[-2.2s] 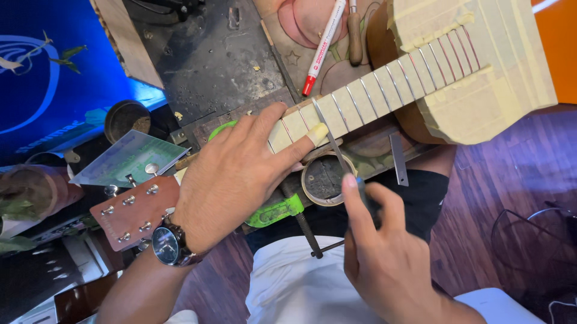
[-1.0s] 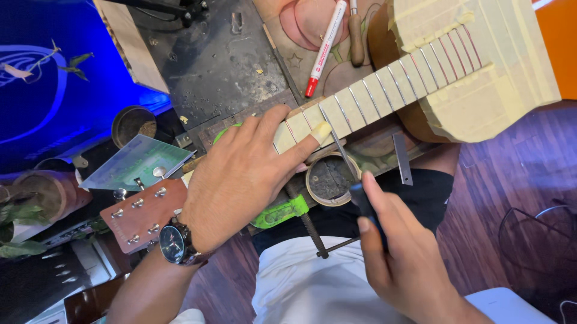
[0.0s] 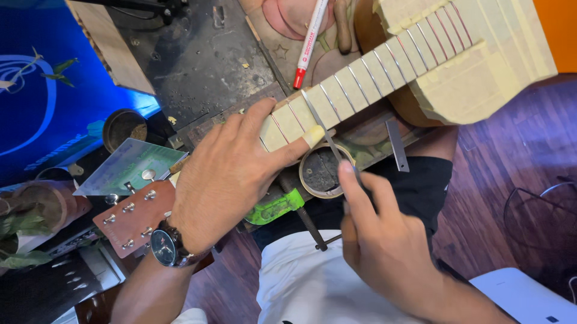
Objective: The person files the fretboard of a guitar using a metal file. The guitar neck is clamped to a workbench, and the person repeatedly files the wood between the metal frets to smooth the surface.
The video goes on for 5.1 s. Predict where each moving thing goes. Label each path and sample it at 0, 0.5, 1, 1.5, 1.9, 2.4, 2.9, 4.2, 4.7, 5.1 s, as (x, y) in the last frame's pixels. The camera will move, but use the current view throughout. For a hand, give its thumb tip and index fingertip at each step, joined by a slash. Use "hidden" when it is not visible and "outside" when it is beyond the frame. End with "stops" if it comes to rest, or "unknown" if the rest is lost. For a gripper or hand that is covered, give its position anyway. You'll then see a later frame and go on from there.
metal file with blue and black handle: (341, 160) (326, 135) (349, 169) (347, 169) (348, 179) (334, 146) (354, 178) (331, 139) (341, 161) (340, 156)
left hand: (272, 161)/(306, 138) (280, 153)/(303, 134) (276, 154)/(301, 134) (290, 154)/(302, 133) (292, 157)/(298, 139) (292, 155)/(299, 133) (290, 154)/(298, 133) (281, 155)/(304, 137) (286, 152)/(308, 133) (282, 156)/(305, 133)
right hand: (357, 210)/(347, 166) (345, 181)/(339, 136) (364, 209)/(362, 162) (360, 205)/(357, 159) (364, 221)/(364, 180) (356, 193)/(349, 155) (372, 219)/(366, 179) (349, 191)/(339, 154) (358, 200)/(354, 160) (359, 199)/(354, 156)

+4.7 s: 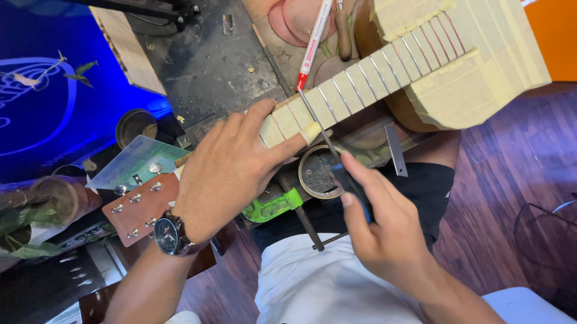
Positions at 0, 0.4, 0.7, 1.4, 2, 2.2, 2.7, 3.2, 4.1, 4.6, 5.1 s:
metal file with blue and black handle: (335, 157) (335, 152) (324, 131) (349, 182) (348, 183) (335, 156) (340, 179) (348, 185) (338, 161) (327, 138) (323, 131)
left hand: (282, 148)/(304, 130) (279, 152)/(301, 130) (287, 150)/(301, 131) (289, 152)/(300, 131) (274, 151)/(302, 133) (276, 152)/(300, 132) (279, 150)/(297, 138) (274, 151)/(303, 134) (269, 146)/(301, 130) (272, 148)/(299, 131) (291, 151)/(294, 131)
right hand: (351, 196)/(347, 156) (352, 194)/(348, 153) (342, 175)/(338, 133) (361, 225)/(360, 188) (357, 224)/(353, 188) (349, 202)/(343, 165) (353, 221)/(345, 187) (362, 227)/(352, 192) (353, 202)/(350, 165) (345, 187)/(339, 145) (343, 173)/(339, 129)

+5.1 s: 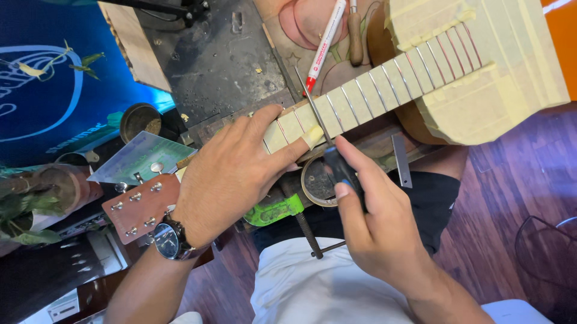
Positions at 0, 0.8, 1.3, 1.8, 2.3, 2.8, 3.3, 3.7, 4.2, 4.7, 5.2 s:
metal file with blue and black handle: (329, 141) (345, 182) (337, 159) (333, 154) (399, 175) (386, 192) (354, 179) (337, 157) (332, 142) (330, 139) (345, 138)
left hand: (295, 159)/(299, 140) (294, 159)/(299, 137) (291, 160)/(299, 135) (290, 159)/(300, 136) (299, 166)/(307, 138) (313, 156)/(286, 111) (297, 169)/(309, 141) (297, 160)/(307, 139) stops
right hand: (347, 186)/(345, 140) (357, 224)/(356, 181) (345, 209)/(342, 164) (347, 197)/(345, 153) (407, 221)/(415, 180) (393, 241)/(401, 195) (372, 228)/(370, 178) (352, 201)/(350, 157) (349, 190)/(345, 145) (350, 190)/(346, 143) (362, 184)/(357, 138)

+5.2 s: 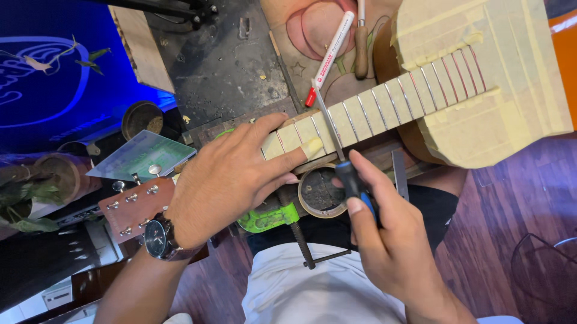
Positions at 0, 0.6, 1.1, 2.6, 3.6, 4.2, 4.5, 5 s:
metal file with blue and black handle: (342, 157) (328, 153) (336, 174) (330, 155) (330, 158) (349, 212) (347, 202) (350, 182)
left hand: (295, 177)/(300, 153) (294, 176)/(307, 153) (284, 174)/(306, 154) (295, 174)/(307, 159) (294, 177)/(309, 161) (290, 173)/(308, 158) (281, 173)/(310, 158) (284, 175)/(303, 163)
right hand: (355, 204)/(354, 157) (347, 204)/(344, 158) (358, 220)/(351, 173) (352, 201)/(344, 160) (351, 203)/(344, 162) (364, 248)/(360, 207) (365, 240)/(360, 198) (368, 226)/(362, 180)

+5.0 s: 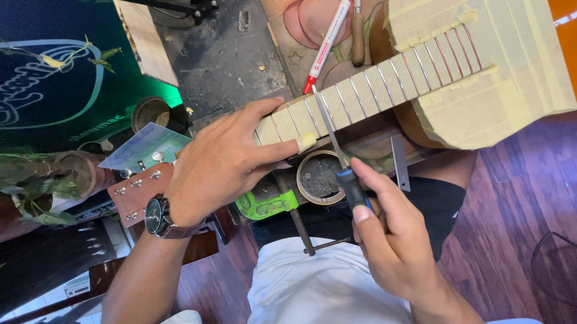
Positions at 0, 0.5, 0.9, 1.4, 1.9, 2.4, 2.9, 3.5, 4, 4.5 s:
metal file with blue and black handle: (343, 165) (345, 198) (348, 199) (348, 201) (349, 201) (346, 195) (342, 186) (345, 196) (344, 187) (342, 177)
left hand: (280, 160)/(297, 146) (280, 157)/(303, 142) (288, 160)/(303, 142) (290, 161)/(302, 140) (276, 156)/(306, 143) (279, 154)/(304, 143) (286, 161)/(303, 143) (286, 159)/(303, 142) (292, 162)/(303, 137) (293, 163)/(297, 140)
right hand: (362, 208)/(356, 163) (356, 236)/(356, 202) (359, 236)/(356, 199) (357, 236)/(356, 199) (360, 238)/(358, 202) (355, 230)/(352, 194) (359, 227)/(354, 190) (353, 232)/(352, 195) (357, 223)/(352, 186) (356, 216)/(348, 177)

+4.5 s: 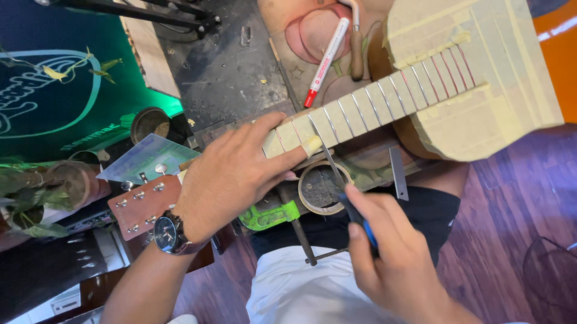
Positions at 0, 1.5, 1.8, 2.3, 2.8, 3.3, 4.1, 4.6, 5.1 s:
metal file with blue and black handle: (343, 186) (350, 206) (329, 160) (347, 164) (342, 205) (341, 188) (325, 149) (356, 152) (343, 201)
left hand: (294, 172)/(299, 150) (273, 164)/(305, 152) (286, 168)/(306, 155) (291, 174)/(302, 157) (284, 170)/(298, 159) (278, 168)/(302, 153) (289, 173)/(298, 151) (289, 173)/(302, 154) (284, 169)/(297, 158)
right hand: (357, 225)/(349, 186) (367, 242)/(361, 204) (349, 201)/(343, 163) (361, 205)/(358, 164) (351, 247)/(351, 210) (350, 237)/(343, 198) (335, 206)/(329, 162) (353, 205)/(365, 163) (353, 243)/(354, 208)

